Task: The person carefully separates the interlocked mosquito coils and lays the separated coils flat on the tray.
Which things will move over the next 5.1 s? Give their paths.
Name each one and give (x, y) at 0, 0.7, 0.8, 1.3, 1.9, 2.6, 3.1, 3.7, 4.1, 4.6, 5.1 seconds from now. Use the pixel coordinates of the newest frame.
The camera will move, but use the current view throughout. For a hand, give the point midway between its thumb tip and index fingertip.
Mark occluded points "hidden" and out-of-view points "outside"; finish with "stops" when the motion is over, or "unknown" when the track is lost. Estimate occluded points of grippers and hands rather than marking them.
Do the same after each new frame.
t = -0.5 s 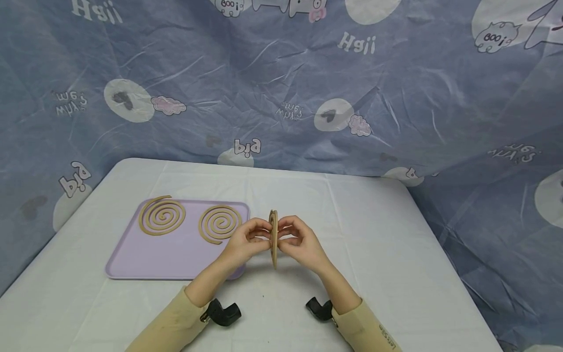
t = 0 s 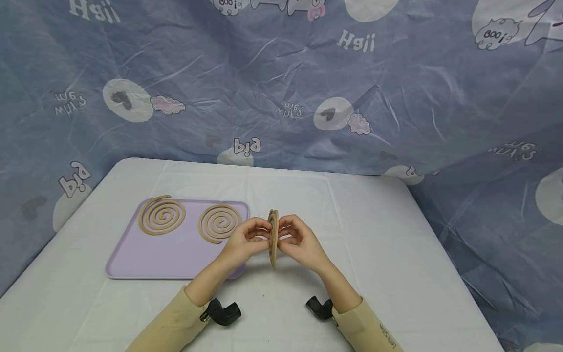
tan spiral mosquito coil: (274, 238) (275, 236) (276, 237) (275, 237) (277, 237) (281, 234) (279, 235) (277, 236) (278, 238) (279, 241) (286, 241)
left hand: (278, 236) (278, 236) (278, 235) (277, 237) (277, 236) (273, 230) (271, 225) (272, 228) (274, 229) (273, 230) (268, 225)

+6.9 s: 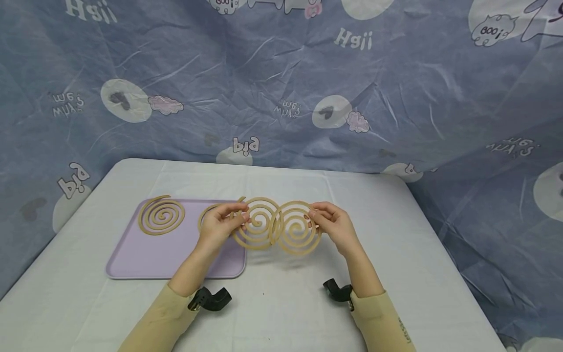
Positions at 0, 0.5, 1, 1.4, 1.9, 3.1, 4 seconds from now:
tan spiral mosquito coil: (258, 223) (261, 235) (257, 221) (244, 211) (195, 211) (155, 251) (154, 252)
tan spiral mosquito coil: (296, 229) (304, 241) (302, 230) (304, 221) (281, 232) (227, 263) (223, 265)
left hand: (254, 213) (262, 223) (253, 211) (238, 200) (189, 201) (156, 236) (154, 238)
right hand: (315, 210) (311, 216) (319, 206) (325, 200) (299, 211) (244, 241) (242, 245)

